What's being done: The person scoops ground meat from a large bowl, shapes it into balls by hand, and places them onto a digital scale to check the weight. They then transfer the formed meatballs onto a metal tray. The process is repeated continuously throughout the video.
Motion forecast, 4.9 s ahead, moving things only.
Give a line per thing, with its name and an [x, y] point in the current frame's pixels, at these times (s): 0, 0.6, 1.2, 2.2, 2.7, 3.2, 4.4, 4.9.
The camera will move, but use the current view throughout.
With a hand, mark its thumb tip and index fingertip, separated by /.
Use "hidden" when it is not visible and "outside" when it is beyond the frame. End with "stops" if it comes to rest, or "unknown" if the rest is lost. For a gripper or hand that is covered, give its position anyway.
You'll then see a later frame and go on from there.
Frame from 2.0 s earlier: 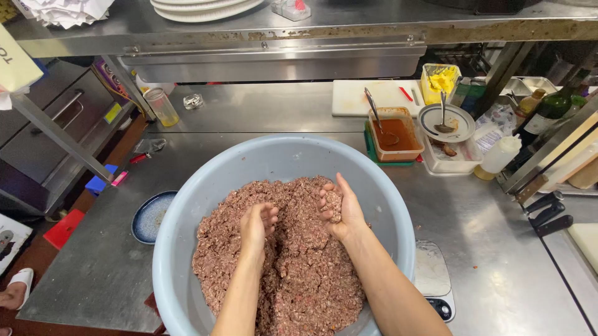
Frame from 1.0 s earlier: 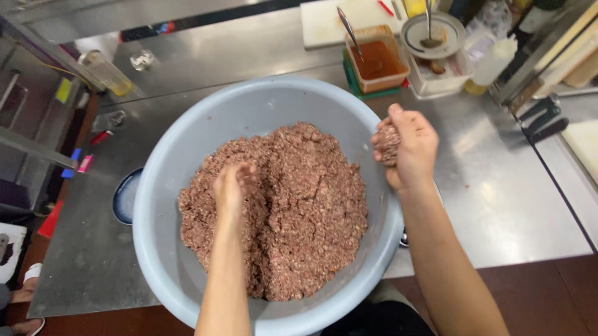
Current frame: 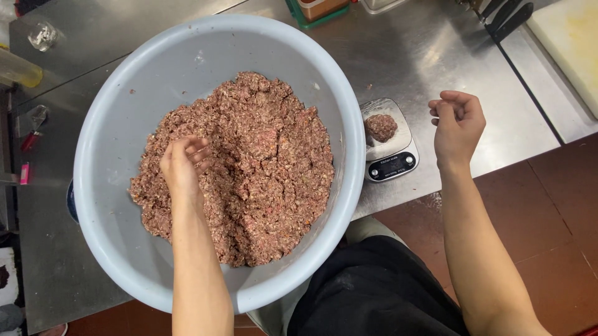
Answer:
left hand: [185, 139]/[194, 137] [191, 141]/[196, 139] [193, 140]/[198, 138] [218, 143]/[217, 141] [228, 140]/[227, 140] [209, 138]/[209, 138] [203, 143]/[204, 140] [207, 147]/[212, 145]
right hand: [440, 105]/[442, 97] [313, 107]/[302, 103] [275, 169]/[276, 171] [243, 126]/[245, 116] [240, 146]/[237, 140] [399, 101]/[392, 102] [411, 142]/[410, 142] [395, 165]/[402, 163]

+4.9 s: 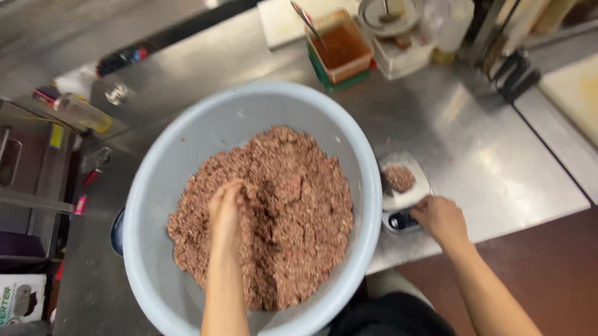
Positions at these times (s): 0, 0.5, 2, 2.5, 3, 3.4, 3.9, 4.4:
ground meat ball: [399, 178] [396, 182] [232, 205] [246, 185] [232, 202] [242, 191] [236, 199] [241, 196]
left hand: [238, 187]/[242, 186] [240, 187]/[244, 183] [219, 185]/[234, 189] [208, 180]/[220, 173] [215, 191]/[232, 183] [227, 178]/[235, 172] [218, 188]/[240, 176] [226, 180]/[235, 168]
right hand: [412, 213]/[420, 211] [398, 180]/[401, 178] [213, 162]/[213, 161] [228, 163]/[230, 176] [213, 181]/[214, 173] [232, 157]/[221, 178] [218, 183]/[225, 191] [231, 164]/[217, 186]

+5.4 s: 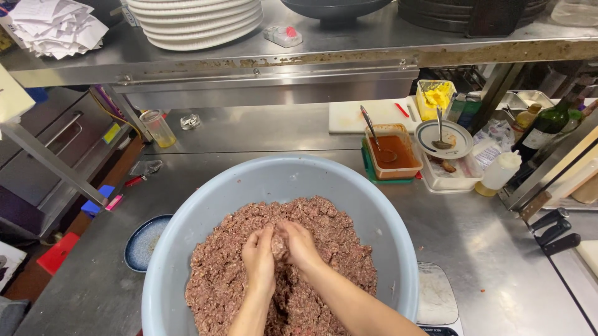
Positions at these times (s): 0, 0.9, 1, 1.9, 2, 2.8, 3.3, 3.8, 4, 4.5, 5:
ground meat ball: [278, 245] [273, 255] [267, 255] [284, 246] [280, 250] [287, 248] [276, 257] [289, 253] [287, 252] [276, 249] [291, 252]
left hand: [271, 229]/[278, 232] [263, 233]/[270, 235] [260, 229]/[263, 232] [263, 233]/[272, 240] [265, 235]/[281, 237] [272, 233]/[278, 225] [267, 236]/[279, 231] [289, 234]/[289, 221] [276, 229]/[273, 216] [264, 232]/[274, 228] [289, 231]/[293, 226]
right hand: [281, 219]/[276, 224] [280, 218]/[277, 224] [287, 217]/[279, 221] [279, 215]/[282, 235] [281, 219]/[278, 233] [276, 223]/[263, 233] [271, 230]/[269, 230] [282, 228]/[272, 235] [274, 226]/[263, 233] [270, 234]/[265, 240] [288, 218]/[269, 237]

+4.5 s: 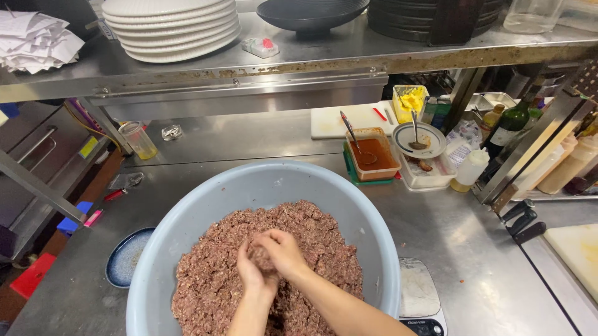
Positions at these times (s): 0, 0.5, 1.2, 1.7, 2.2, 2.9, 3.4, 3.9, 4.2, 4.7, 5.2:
ground meat ball: [263, 256] [278, 258] [264, 264] [276, 252] [264, 256] outside outside outside hidden hidden hidden
left hand: [250, 240]/[260, 236] [275, 237]/[280, 232] [258, 239]/[265, 244] [252, 231]/[264, 230] [250, 234]/[262, 243] outside outside outside [155, 292]/[136, 291] [247, 241]/[239, 233] [266, 246]/[268, 244]
right hand: [256, 241]/[252, 247] [273, 224]/[255, 244] [266, 230]/[263, 232] [268, 223]/[265, 239] [285, 212]/[273, 219] unknown

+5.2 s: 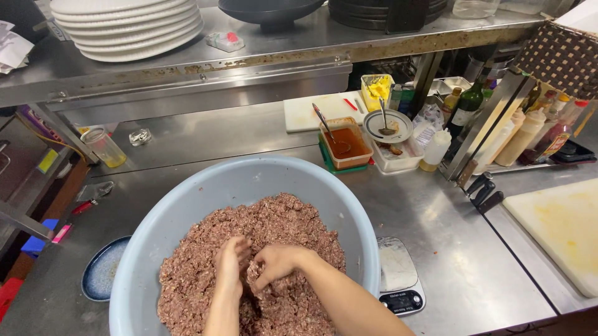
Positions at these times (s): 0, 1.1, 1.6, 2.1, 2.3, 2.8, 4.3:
ground meat ball: [259, 275] [251, 245] [247, 247] [237, 246] [250, 250] [251, 242] [246, 243]
left hand: [244, 237]/[247, 236] [229, 234]/[243, 235] [242, 228]/[246, 224] [226, 230]/[230, 224] [248, 230]/[244, 230] [258, 231]/[248, 223] [237, 239]/[240, 242]
right hand: [254, 292]/[253, 264] [238, 248]/[237, 229] [249, 238]/[246, 220] [258, 225]/[257, 222] [250, 225]/[241, 231] [255, 219]/[249, 230] [230, 250]/[235, 229]

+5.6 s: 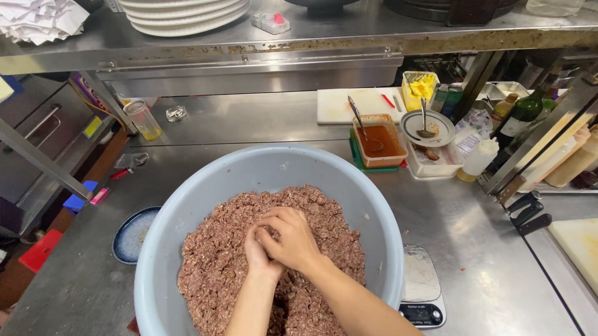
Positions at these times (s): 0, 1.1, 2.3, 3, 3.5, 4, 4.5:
ground meat ball: [269, 235] [359, 219] [410, 258] stops
left hand: [261, 216]/[276, 218] [269, 216]/[275, 200] [281, 217]/[285, 217] [289, 227]/[288, 228] [291, 252]/[297, 240] [298, 240]/[299, 235] [305, 276]/[303, 272]
right hand: [261, 229]/[258, 223] [360, 188]/[352, 201] [477, 314]/[478, 308] [314, 273]/[308, 266] [297, 283]/[296, 278] [330, 220]/[328, 214] [429, 258]/[429, 259]

